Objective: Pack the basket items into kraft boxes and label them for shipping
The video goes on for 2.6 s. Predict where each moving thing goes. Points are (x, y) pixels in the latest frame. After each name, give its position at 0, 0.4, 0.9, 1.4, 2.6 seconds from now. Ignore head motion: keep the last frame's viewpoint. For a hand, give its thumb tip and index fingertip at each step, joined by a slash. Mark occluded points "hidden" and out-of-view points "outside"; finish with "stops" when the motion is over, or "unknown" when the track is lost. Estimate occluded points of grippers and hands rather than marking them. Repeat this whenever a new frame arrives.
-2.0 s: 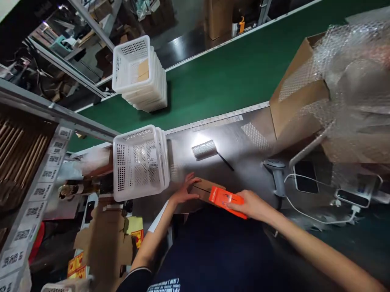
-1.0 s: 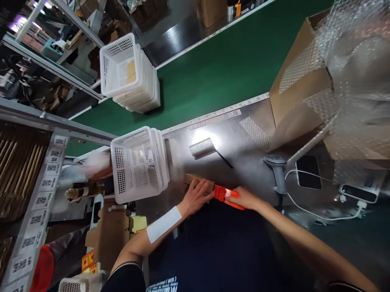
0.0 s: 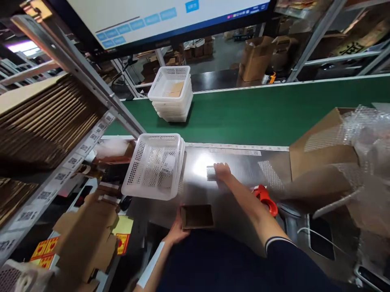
small kraft box: (197, 216) (206, 213) (207, 213) (214, 213) (212, 215)
bubble-wrapped item: (214, 172) (205, 205) (207, 209) (214, 211) hidden
left hand: (192, 231)/(187, 203) (204, 220)/(201, 199) (204, 220)/(205, 202) (204, 211)/(201, 192) (194, 223)/(203, 210)
right hand: (218, 172)/(215, 167) (217, 212)/(208, 193) (212, 221)/(206, 201) (225, 213)/(223, 202) (232, 230)/(222, 211)

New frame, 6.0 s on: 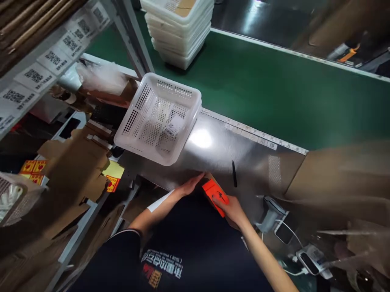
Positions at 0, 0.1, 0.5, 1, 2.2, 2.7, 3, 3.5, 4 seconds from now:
orange tape dispenser: (216, 195) (215, 195) (213, 194) (232, 223) (241, 193) (259, 189) (256, 189) (257, 190) (255, 192)
small kraft box: (207, 179) (207, 177) (209, 179) (210, 191) hidden hidden (213, 182) stops
white shipping label: (175, 126) (175, 126) (175, 126) (175, 126) (175, 126) (175, 126) (175, 126) (173, 130) (226, 180)
left hand: (200, 174)/(206, 173) (200, 174)/(206, 174) (198, 190)/(211, 177) (199, 186)/(207, 175) unknown

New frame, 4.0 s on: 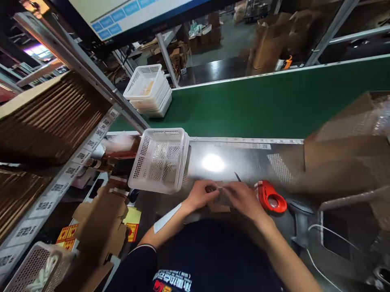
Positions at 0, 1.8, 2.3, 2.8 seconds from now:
white shipping label: (219, 189) (215, 215) (215, 195) (215, 196)
label backing paper: hidden hidden (212, 218) (199, 237)
left hand: (221, 192)/(219, 192) (218, 211)/(214, 213) (218, 225)/(214, 229) (202, 243)/(195, 244)
right hand: (223, 188)/(219, 189) (220, 207)/(218, 207) (217, 182)/(216, 183) (211, 185)/(212, 176)

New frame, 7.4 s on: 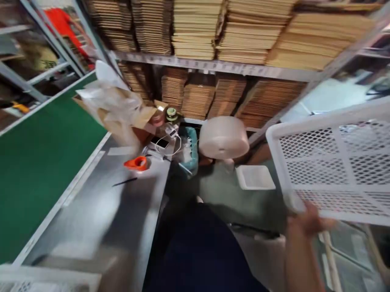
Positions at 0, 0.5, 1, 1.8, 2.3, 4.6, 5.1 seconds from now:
white plastic basket: (338, 166) (296, 163) (276, 162) hidden hidden hidden hidden
shiny gold product box: hidden hidden (202, 154) (164, 170) (103, 205) (121, 232) (105, 214)
grey barcode scanner: hidden hidden hidden hidden hidden (50, 276) (135, 169)

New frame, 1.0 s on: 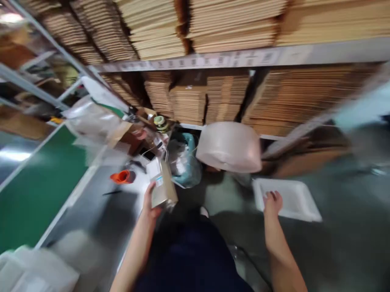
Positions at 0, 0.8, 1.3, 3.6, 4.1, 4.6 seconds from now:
shiny gold product box: (162, 183) (85, 214) (29, 240) (94, 240) (83, 222) (51, 233)
grey barcode scanner: hidden hidden hidden (30, 269) (96, 190) (72, 208)
left hand: (161, 180)/(168, 181) (81, 208)/(91, 204) (29, 235)/(39, 228) (88, 237)/(89, 236) (89, 225)/(73, 227) (41, 237)/(32, 244)
right hand: (266, 186)/(266, 188) (96, 223)/(89, 223) (24, 255)/(28, 227) (39, 270)/(41, 265) (91, 201)/(106, 195) (66, 220)/(73, 214)

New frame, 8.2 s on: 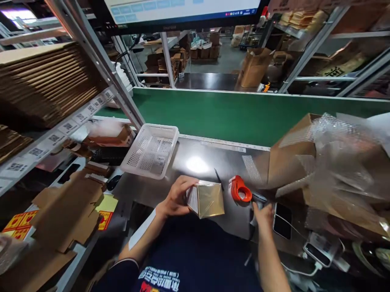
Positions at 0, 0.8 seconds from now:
shiny gold product box: (206, 199) (213, 212)
left hand: (200, 209)/(197, 182) (204, 216)/(206, 193)
right hand: (254, 196)/(265, 198) (226, 212)/(217, 191)

